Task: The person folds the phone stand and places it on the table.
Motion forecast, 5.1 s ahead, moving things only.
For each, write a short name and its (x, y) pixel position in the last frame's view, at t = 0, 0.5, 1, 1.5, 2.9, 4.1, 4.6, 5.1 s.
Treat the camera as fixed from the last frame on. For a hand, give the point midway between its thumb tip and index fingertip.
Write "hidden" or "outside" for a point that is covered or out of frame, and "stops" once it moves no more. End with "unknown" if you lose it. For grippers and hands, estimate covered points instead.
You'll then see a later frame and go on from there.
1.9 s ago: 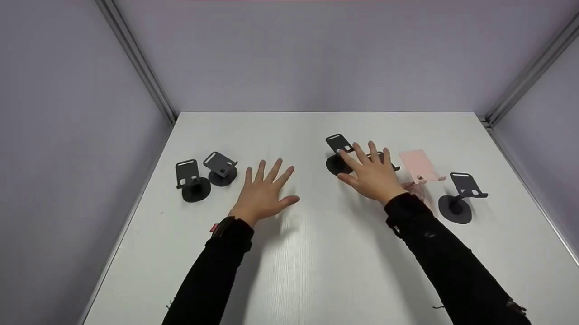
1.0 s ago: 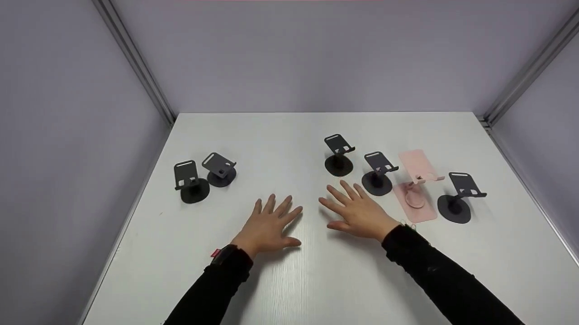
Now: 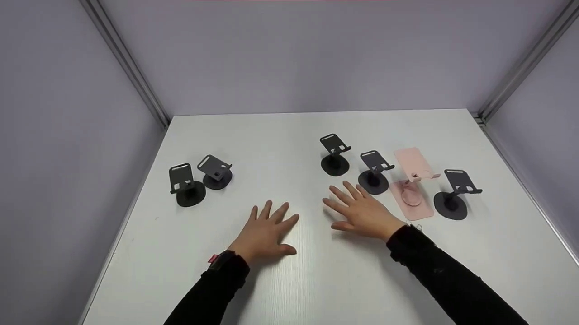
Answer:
pink phone stand: (413, 180) (413, 180) (413, 180) (413, 180) (412, 193) (360, 196) (344, 194) (334, 190)
right hand: (328, 213) (341, 188) (359, 174) (397, 159) (423, 167) (366, 176) (352, 174) (344, 172)

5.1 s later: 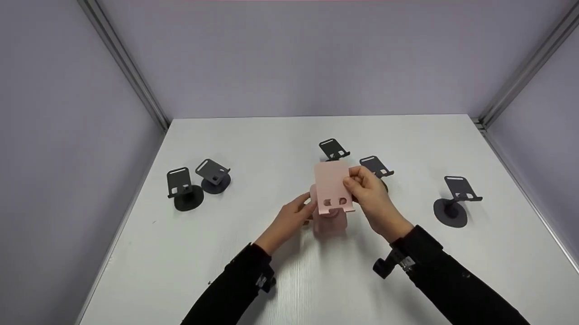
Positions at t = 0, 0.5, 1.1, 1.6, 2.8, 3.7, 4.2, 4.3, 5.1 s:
pink phone stand: (332, 198) (333, 197) (329, 198) (324, 201) (317, 202) (323, 206) (325, 208) (325, 209) (327, 212)
left hand: (314, 196) (316, 205) (308, 204) (302, 202) (292, 200) (295, 198) (296, 201) (298, 202) (302, 204)
right hand: (343, 178) (344, 178) (345, 181) (345, 181) (344, 189) (343, 192) (341, 193) (342, 194) (336, 198)

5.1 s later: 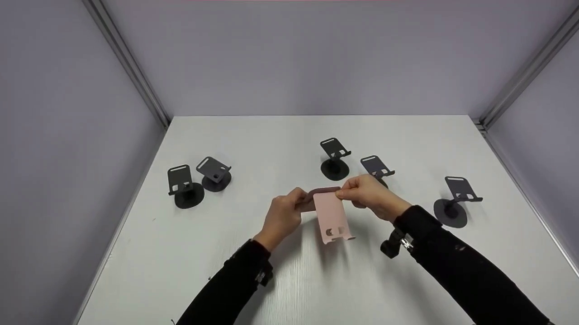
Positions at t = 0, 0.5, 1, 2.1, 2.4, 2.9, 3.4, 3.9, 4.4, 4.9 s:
pink phone stand: (328, 211) (328, 212) (322, 207) (313, 202) (312, 202) (314, 204) (317, 206) stops
left hand: (303, 203) (302, 202) (295, 199) (286, 197) (288, 197) (291, 199) (297, 202) (305, 204) stops
right hand: (337, 197) (337, 198) (336, 208) (332, 221) (331, 222) (331, 225) (331, 225) (330, 222) (330, 221) (329, 215)

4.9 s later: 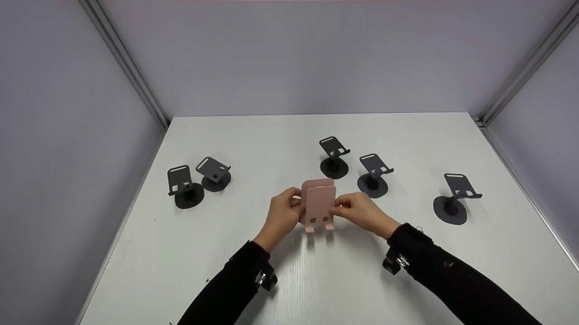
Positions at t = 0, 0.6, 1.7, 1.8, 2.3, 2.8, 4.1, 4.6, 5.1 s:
pink phone stand: (318, 205) (320, 207) (334, 214) (336, 216) (342, 224) (342, 229) stops
left hand: (306, 203) (308, 204) (304, 205) (301, 207) (289, 218) (285, 221) (285, 221) unknown
right hand: (328, 213) (331, 210) (343, 212) (345, 213) (351, 223) (352, 226) (351, 231) (356, 223) (358, 196)

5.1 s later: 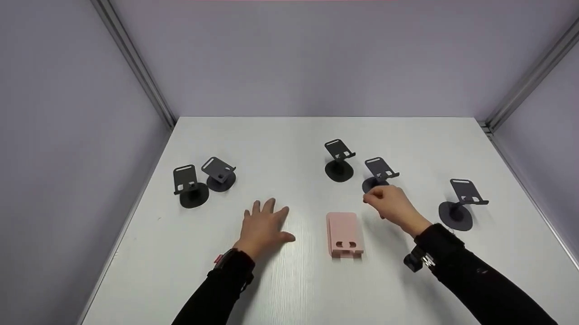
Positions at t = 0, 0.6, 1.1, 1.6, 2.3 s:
right hand: (364, 200) (353, 173) (352, 170) (347, 176) (340, 162)

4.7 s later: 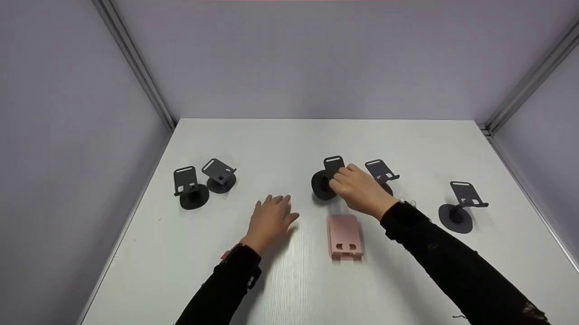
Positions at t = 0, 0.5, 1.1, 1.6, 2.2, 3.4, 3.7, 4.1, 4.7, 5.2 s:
black phone stand with round base: (329, 179) (319, 185) (308, 192) (305, 197) (306, 203) (311, 206) (312, 205) (311, 202) (312, 206) (314, 208)
left hand: (292, 206) (298, 189) (295, 196) (287, 198) (287, 198) (292, 199) (291, 198) (290, 197) (294, 199) (297, 201)
right hand: (337, 187) (329, 197) (318, 208) (322, 214) (330, 199) (331, 203) (332, 202) (330, 195) (324, 197) (323, 198)

